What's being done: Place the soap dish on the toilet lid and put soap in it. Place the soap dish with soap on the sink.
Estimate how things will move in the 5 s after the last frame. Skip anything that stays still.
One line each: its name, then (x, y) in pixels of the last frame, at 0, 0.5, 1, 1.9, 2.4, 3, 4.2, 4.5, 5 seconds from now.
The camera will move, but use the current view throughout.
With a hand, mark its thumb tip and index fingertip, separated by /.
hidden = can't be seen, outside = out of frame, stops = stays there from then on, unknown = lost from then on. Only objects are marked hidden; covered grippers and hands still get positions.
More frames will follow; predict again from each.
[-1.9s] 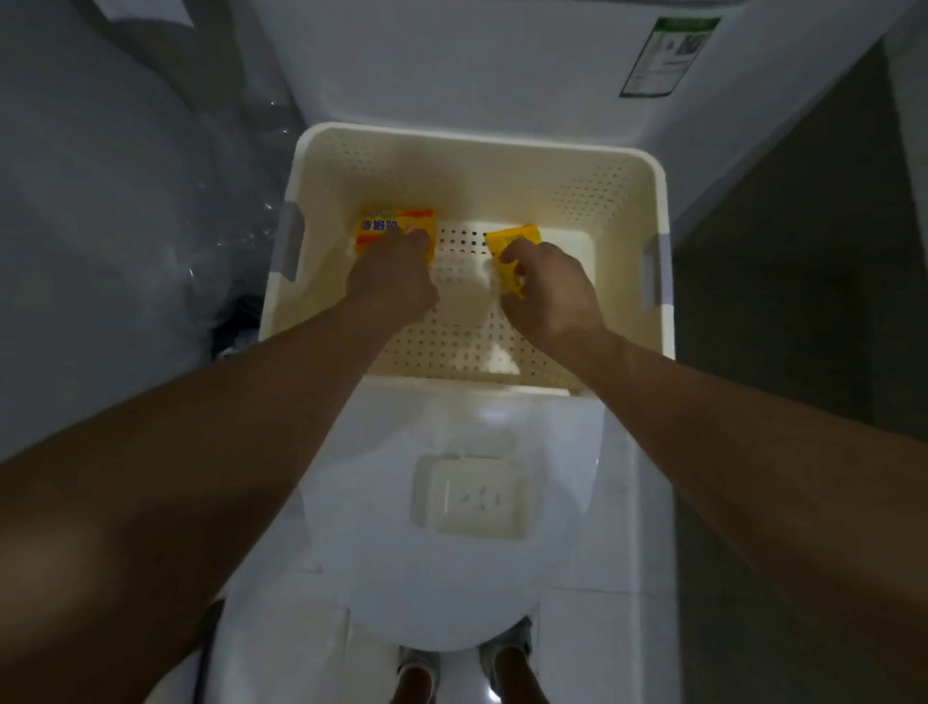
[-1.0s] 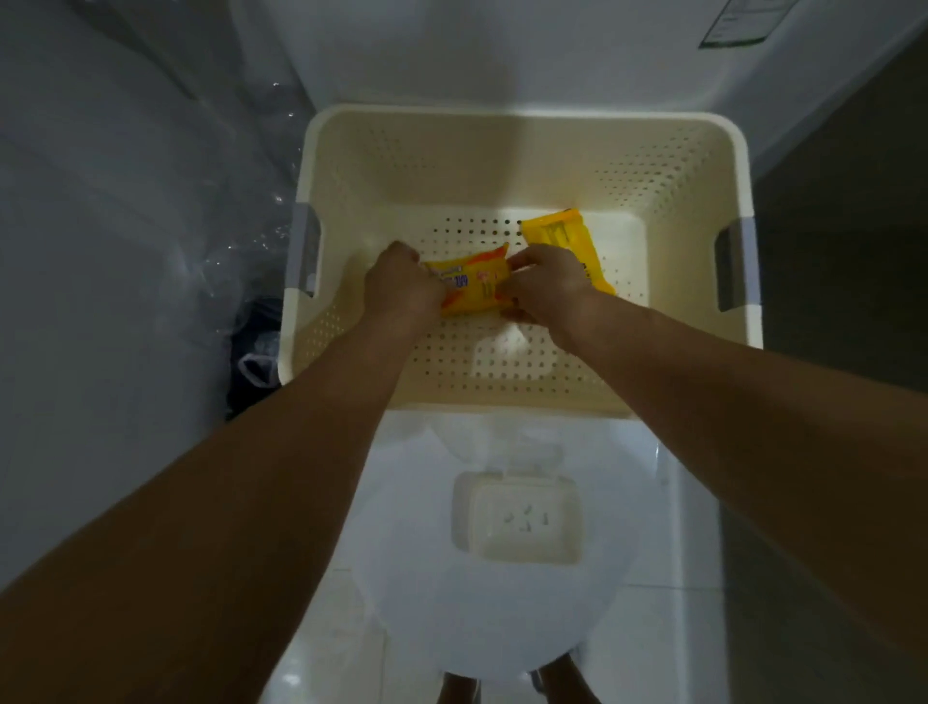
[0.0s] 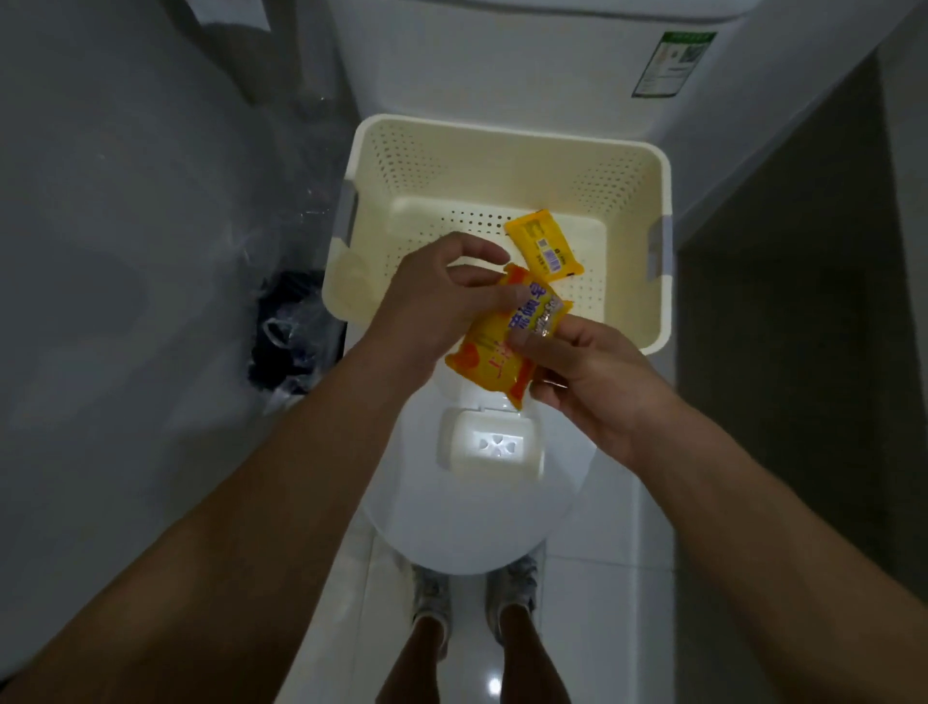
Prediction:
yellow wrapped soap bar: (508, 334) (521, 385) (503, 469) (501, 448) (500, 450) (499, 449) hidden hidden hidden
left hand: (525, 294)/(505, 259) (499, 394)/(480, 370) (480, 466)/(463, 446) (474, 435)/(463, 426) (469, 395)/(459, 355) (460, 461)/(454, 458) unknown
right hand: (509, 337)/(504, 336) (511, 403)/(524, 384) (518, 474)/(527, 472) (522, 443)/(533, 446) (552, 417)/(551, 379) (525, 465)/(537, 452) unknown

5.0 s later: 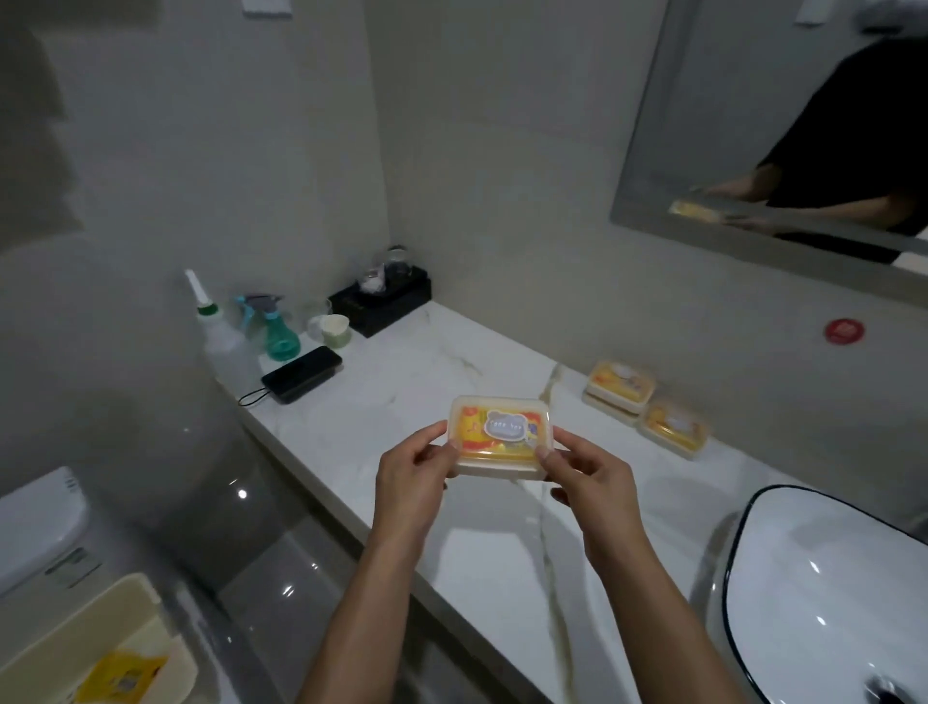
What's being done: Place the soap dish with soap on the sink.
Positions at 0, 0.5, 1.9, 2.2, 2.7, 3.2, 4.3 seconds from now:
yellow wrapped soap bar: (500, 431) (615, 404) (680, 419) stops
cream soap dish with clear lid: (500, 435) (613, 394) (682, 412) (683, 409) (681, 414) stops
left hand: (450, 446)/(452, 423) (577, 397)/(576, 381) (649, 422)/(653, 411) (651, 433)/(657, 418) (633, 398)/(631, 386) (611, 382)/(596, 367) (641, 353)/(642, 335)
right hand: (541, 446)/(546, 425) (643, 432)/(659, 423) (699, 444)/(706, 440) (700, 442)/(706, 440) (702, 432)/(711, 434) (700, 428)/(710, 427) (701, 391)/(720, 390)

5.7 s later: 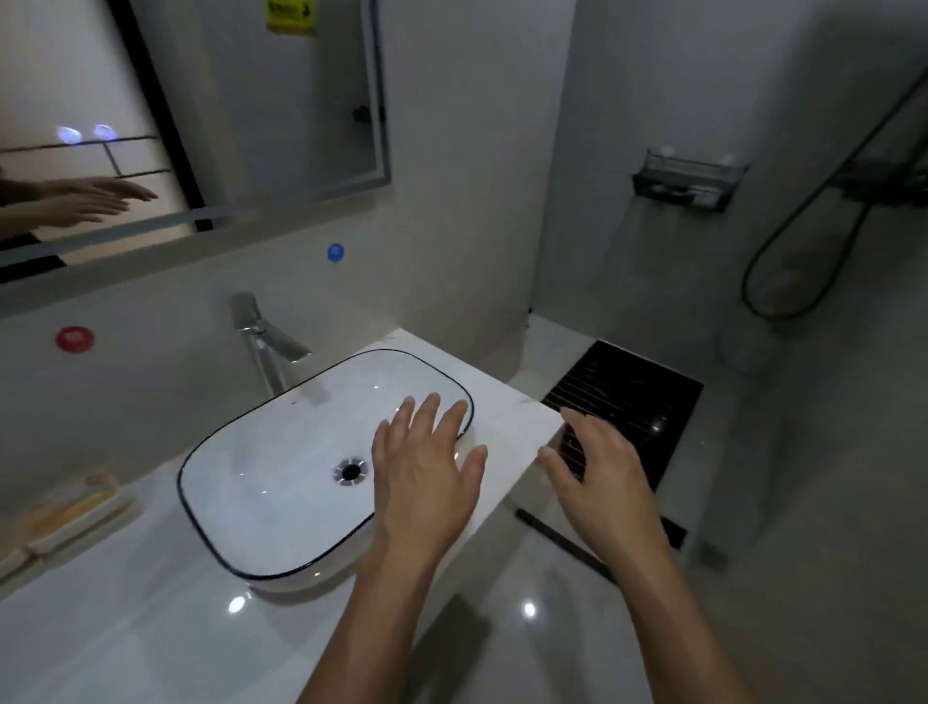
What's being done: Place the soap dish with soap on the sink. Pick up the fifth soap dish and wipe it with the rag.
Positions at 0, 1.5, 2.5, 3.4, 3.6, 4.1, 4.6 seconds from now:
left hand: (480, 434)/(461, 391) (674, 285)/(669, 270) (673, 205)/(671, 197) (677, 169)/(676, 162) (682, 176)/(682, 172) (687, 193)/(686, 193) (667, 190)/(669, 193)
right hand: (544, 447)/(564, 408) (703, 296)/(720, 287) (685, 213)/(696, 210) (694, 172)/(701, 170) (701, 179)/(708, 179) (703, 196)/(713, 201) (703, 193)/(707, 187)

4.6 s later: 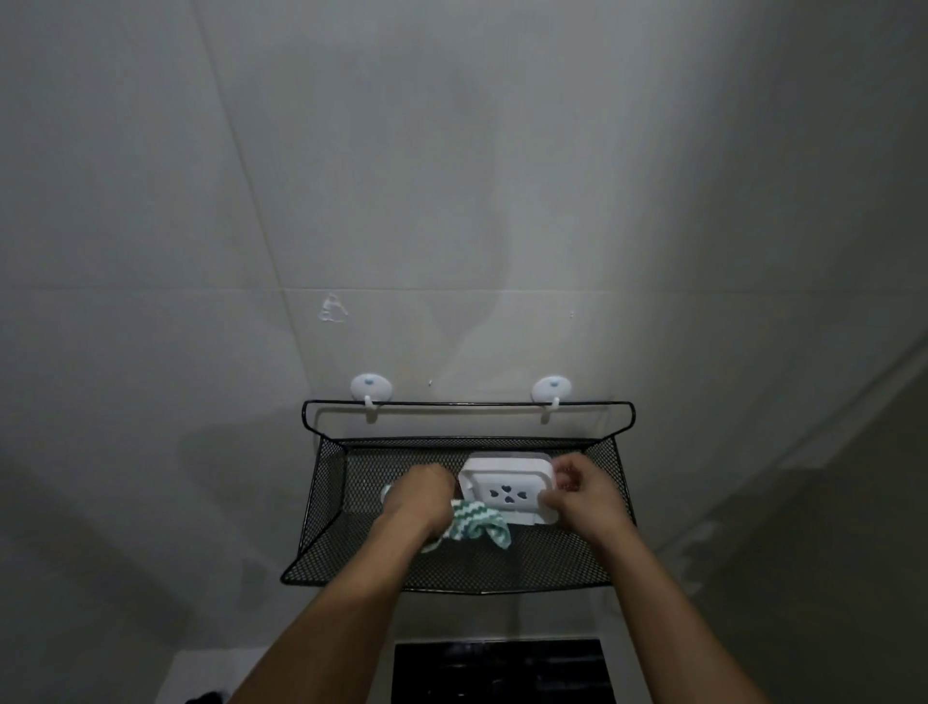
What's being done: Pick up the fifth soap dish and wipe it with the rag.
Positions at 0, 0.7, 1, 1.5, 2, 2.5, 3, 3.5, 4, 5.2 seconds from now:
white soap dish with clear lid: (508, 489) (505, 364) (523, 351) (509, 326) (537, 342) (512, 353) (517, 333) (521, 345) (504, 346) (528, 309)
green and white zigzag rag: (461, 520) (440, 356) (467, 320) (450, 310) (483, 317) (436, 335) (428, 350) (431, 349) (430, 324) (443, 351)
left hand: (433, 507)/(442, 502) (436, 339)/(440, 322) (480, 341)/(501, 307) (445, 293)/(454, 269) (492, 323)/(509, 294) (421, 316)/(436, 287) (412, 324)/(429, 302) (428, 329)/(430, 297) (421, 299)/(421, 270) (441, 325)/(441, 307)
right hand: (543, 500)/(547, 480) (532, 395)/(536, 339) (517, 374)/(517, 316) (540, 357)/(545, 297) (548, 378)/(555, 316) (549, 377)/(563, 332) (559, 362)/(568, 318) (540, 374)/(553, 323) (517, 381)/(524, 338) (528, 340)/(544, 300)

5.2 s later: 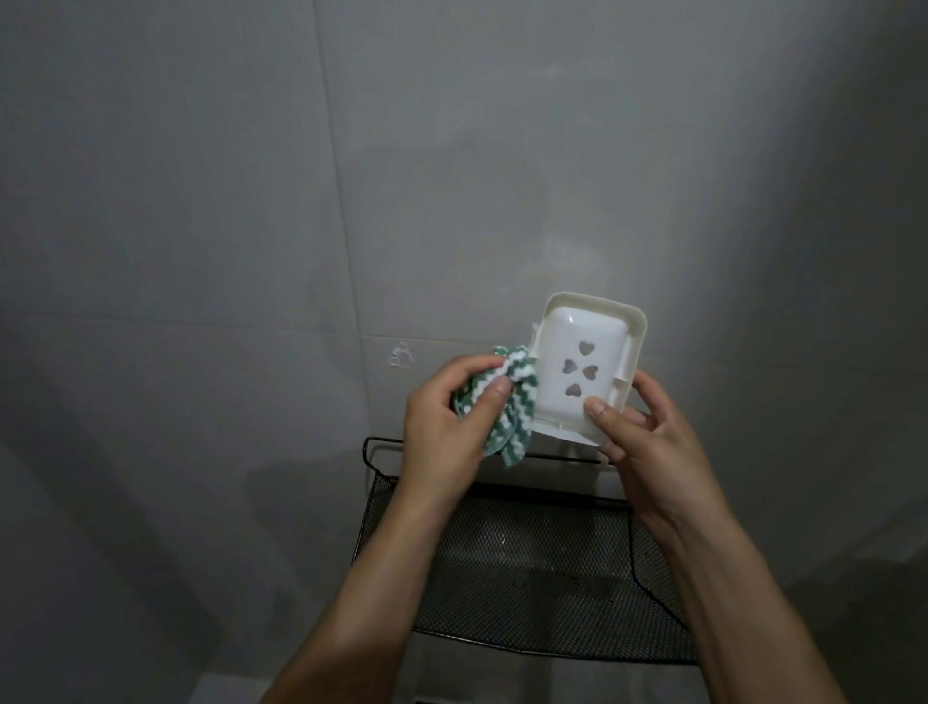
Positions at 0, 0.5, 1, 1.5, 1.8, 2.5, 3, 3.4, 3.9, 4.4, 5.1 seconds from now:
white soap dish with clear lid: (583, 369) (589, 369) (567, 385) (561, 402) (572, 383) (585, 374) (590, 369) (620, 371) (599, 350) (595, 340) (597, 336)
green and white zigzag rag: (502, 402) (485, 413) (545, 376) (558, 354) (536, 342) (562, 336) (565, 335) (588, 342) (534, 345) (547, 375) (594, 443)
left hand: (504, 379)/(506, 364) (480, 379)/(469, 365) (552, 365)/(534, 328) (528, 374)/(575, 339) (503, 368)/(551, 328) (563, 415)/(610, 380) (580, 401)/(613, 361) (558, 407)/(591, 411) (510, 359)/(533, 335) (525, 364)/(542, 321) (577, 411)/(606, 397)
right hand: (584, 400)/(600, 362) (594, 402)/(624, 364) (565, 421)/(580, 374) (567, 421)/(568, 364) (585, 404)/(578, 347) (614, 362)/(576, 341) (624, 348)/(577, 345) (643, 342)/(601, 340) (637, 347)/(602, 345) (637, 342)/(606, 343) (640, 338)/(609, 332)

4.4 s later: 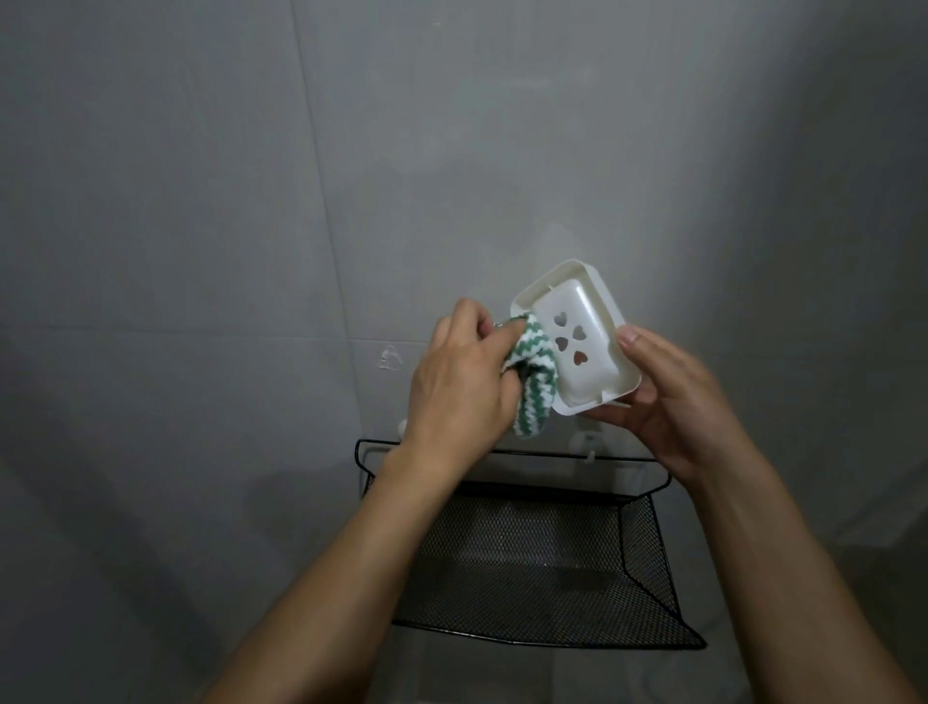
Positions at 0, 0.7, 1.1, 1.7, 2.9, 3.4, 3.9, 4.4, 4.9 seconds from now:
white soap dish with clear lid: (574, 337) (577, 333) (572, 359) (562, 344) (551, 402) (560, 409) (553, 402) (549, 404) (538, 401)
green and white zigzag rag: (531, 372) (577, 436) (529, 386) (571, 386) (476, 438) (480, 444) (461, 404) (462, 374) (505, 388)
left hand: (509, 362)/(524, 320) (559, 406)/(588, 391) (495, 346)/(504, 340) (544, 386)/(569, 353) (474, 388)/(495, 392) (476, 419)/(479, 399) (461, 409)/(461, 372) (467, 386)/(454, 333) (509, 399)/(508, 367)
right hand: (614, 338)/(585, 339) (617, 334)/(588, 329) (607, 360)/(583, 353) (599, 365)/(568, 354) (544, 453)/(582, 355) (561, 464)/(603, 365) (558, 460)/(590, 358) (588, 429)/(576, 378) (581, 406)/(549, 385)

